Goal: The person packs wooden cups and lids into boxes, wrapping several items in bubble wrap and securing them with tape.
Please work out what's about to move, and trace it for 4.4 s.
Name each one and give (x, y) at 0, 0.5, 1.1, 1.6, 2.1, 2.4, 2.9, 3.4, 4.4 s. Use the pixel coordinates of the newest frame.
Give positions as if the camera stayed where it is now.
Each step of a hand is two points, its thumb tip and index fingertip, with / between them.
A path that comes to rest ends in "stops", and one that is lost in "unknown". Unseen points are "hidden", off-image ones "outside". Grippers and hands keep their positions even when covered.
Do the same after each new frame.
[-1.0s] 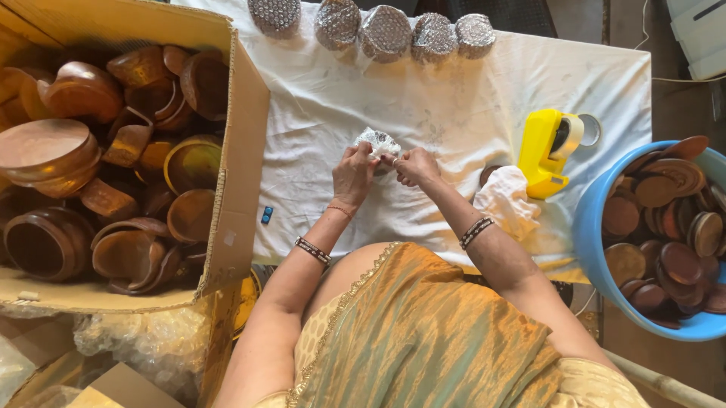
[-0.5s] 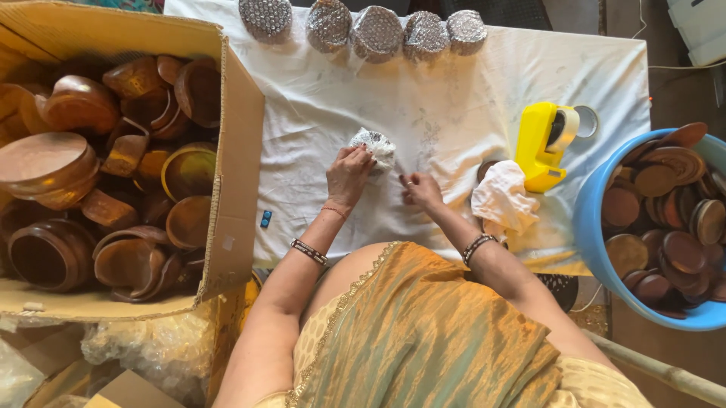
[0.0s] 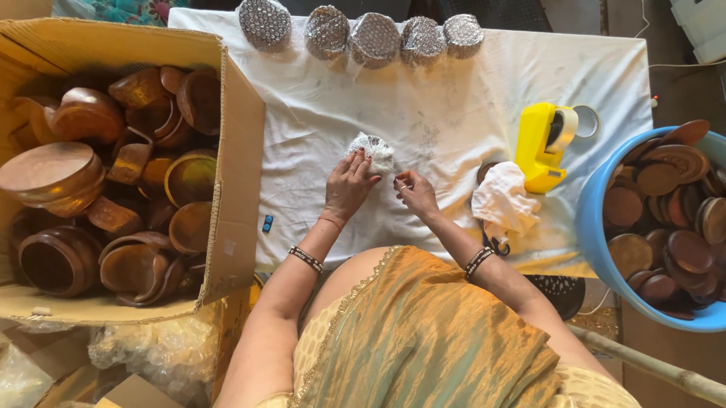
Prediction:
bubble-wrapped wooden cup: (371, 155) (371, 157) (365, 156) (395, 171) (393, 161) (393, 164) (376, 156) (357, 150) (397, 204)
left hand: (376, 174)/(368, 157) (364, 165)/(366, 159) (368, 167)/(361, 156) (402, 192)/(396, 171) (392, 184)/(391, 166) (413, 201)/(414, 162) (386, 179)/(380, 143) (380, 168)/(334, 131) (386, 202)/(378, 180)
right hand: (397, 181)/(398, 178) (390, 170)/(403, 152) (380, 157)/(378, 147) (411, 170)/(414, 159) (417, 162)/(417, 154) (432, 192)/(428, 195) (430, 196)/(426, 199) (432, 195)/(428, 199) (406, 199)/(400, 193)

